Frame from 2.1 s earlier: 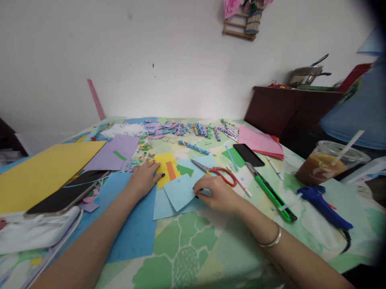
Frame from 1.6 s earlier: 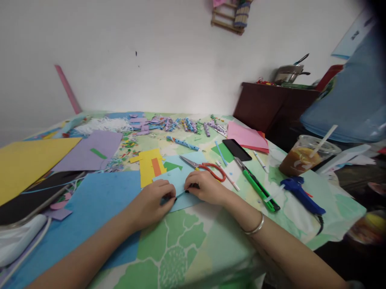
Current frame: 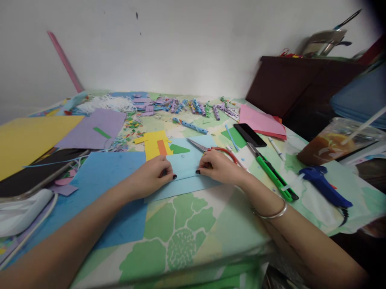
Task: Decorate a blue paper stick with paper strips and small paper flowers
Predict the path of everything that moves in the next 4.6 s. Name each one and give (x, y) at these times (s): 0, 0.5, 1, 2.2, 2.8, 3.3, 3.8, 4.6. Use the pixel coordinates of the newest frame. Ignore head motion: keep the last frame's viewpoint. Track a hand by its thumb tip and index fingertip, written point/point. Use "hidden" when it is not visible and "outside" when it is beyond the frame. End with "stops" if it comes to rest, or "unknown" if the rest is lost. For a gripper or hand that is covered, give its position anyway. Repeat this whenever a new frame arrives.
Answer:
left hand: (174, 174)/(168, 179) (172, 175)/(167, 178) (171, 174)/(176, 174) (164, 198)/(175, 187) (179, 195)/(192, 178) unknown
right hand: (198, 171)/(202, 174) (200, 172)/(205, 174) (204, 171)/(207, 172) (202, 187)/(193, 177) (208, 185)/(199, 175) (208, 185)/(199, 176) (211, 181)/(201, 177) (191, 195)/(185, 186)

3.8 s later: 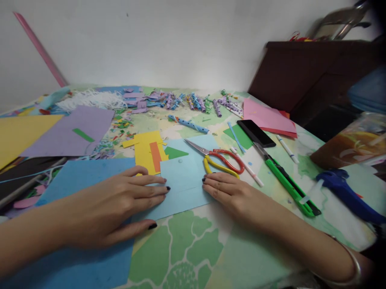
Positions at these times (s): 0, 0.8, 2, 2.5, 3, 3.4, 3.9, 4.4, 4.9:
small light blue paper piece: (183, 174) (179, 176) (163, 186) (170, 187) stops
green utility knife: (286, 180) (286, 180) (283, 174) (270, 162) (229, 190) (234, 200) (234, 201) (233, 204) (228, 206)
left hand: (152, 218)/(173, 202) (153, 222)/(176, 201) (142, 217)/(150, 217) (173, 196)/(174, 186) (165, 195)/(172, 193) (159, 194)/(183, 199) (162, 192)/(185, 197) stops
right hand: (214, 196)/(202, 189) (191, 217)/(182, 203) (271, 168)/(281, 171) (262, 155)/(258, 150) (241, 198)/(230, 188) (245, 207)/(229, 195) (248, 206)/(231, 199) (246, 211)/(231, 202) (242, 212)/(228, 205)

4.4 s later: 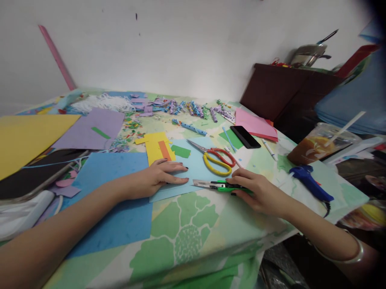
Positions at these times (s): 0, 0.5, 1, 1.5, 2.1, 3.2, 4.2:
green utility knife: (226, 186) (222, 188) (220, 188) (222, 187) (218, 188) (212, 185) (209, 188)
left hand: (170, 178)/(189, 181) (171, 178)/(189, 182) (170, 177)/(189, 182) (169, 181)/(189, 171) (172, 186)/(188, 181) (166, 184)/(182, 186) (165, 188)/(182, 185)
right hand: (235, 190)/(224, 185) (233, 191)/(223, 187) (231, 192)/(221, 187) (233, 190)/(225, 186) (230, 191)/(220, 184) (225, 188)/(215, 184) (223, 189)/(212, 184)

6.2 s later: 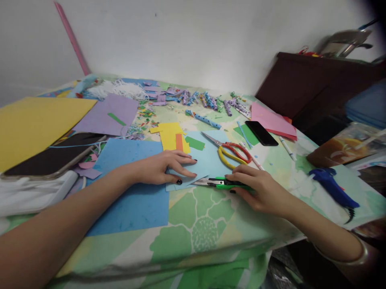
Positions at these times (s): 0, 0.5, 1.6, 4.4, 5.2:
small light blue paper piece: (191, 170) (191, 170) (191, 170) hidden (179, 162)
green utility knife: (225, 184) (221, 186) (217, 189) (277, 169) (277, 169)
red paper sheet: (282, 135) (282, 135) (282, 135) hidden (239, 112)
orange paper sheet: hidden hidden hidden (243, 80) (237, 95)
left hand: (182, 180)/(196, 178) (181, 179)/(194, 180) (182, 179)/(194, 180) (179, 171)/(192, 163) (172, 163)/(189, 157)
right hand: (235, 188)/(224, 180) (232, 190)/(221, 184) (230, 194)/(218, 187) (233, 103)/(234, 98) (247, 101)/(249, 99)

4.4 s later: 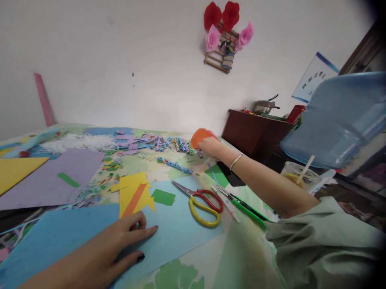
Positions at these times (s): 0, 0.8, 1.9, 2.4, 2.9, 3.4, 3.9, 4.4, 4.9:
green utility knife: (243, 207) (243, 207) (243, 207) (243, 207) (243, 207) (243, 207) (243, 207) (243, 207) (247, 200)
red paper sheet: hidden (206, 158) (193, 153) (202, 155) (207, 128) (185, 221) (164, 257) (137, 268) (161, 259)
orange paper sheet: (201, 137) (200, 148) (203, 152) (223, 163) stops
yellow paper with orange strip: (134, 195) (134, 195) (134, 195) (124, 194) (104, 187) (95, 197) (92, 212) stops
left hand: (139, 246)/(158, 228) (131, 234)/(155, 218) (137, 274)/(162, 236) (137, 273)/(158, 220) (134, 216)/(145, 193) (144, 224)/(142, 186) (131, 252)/(137, 213) (98, 262)/(107, 219) (126, 272)/(121, 228)
right hand: (200, 150)/(200, 145) (210, 148)/(212, 145) (197, 162)/(199, 159) (203, 147)/(206, 146) (225, 117)/(225, 118) (217, 208)/(219, 206) (233, 215)/(224, 209) (230, 208)/(225, 207) (261, 217)/(259, 212)

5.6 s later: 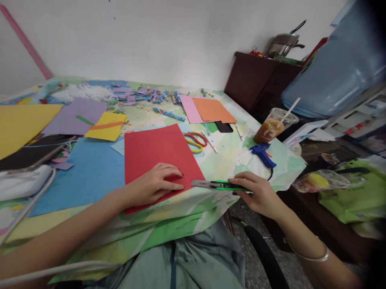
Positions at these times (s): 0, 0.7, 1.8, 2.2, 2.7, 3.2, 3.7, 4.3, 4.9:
left hand: (174, 188)/(188, 190) (167, 187)/(182, 193) (165, 186)/(181, 193) (165, 187)/(181, 193) (166, 187)/(182, 193) (167, 187)/(181, 193) (166, 187)/(181, 193) (166, 187)/(181, 193) (179, 188)/(199, 184)
right hand: (237, 189)/(227, 182) (236, 190)/(226, 185) (235, 193)/(225, 186) (234, 191)/(224, 185) (233, 191)/(223, 185) (232, 189)/(221, 185) (232, 191)/(222, 186) (231, 191)/(221, 187) (237, 194)/(228, 187)

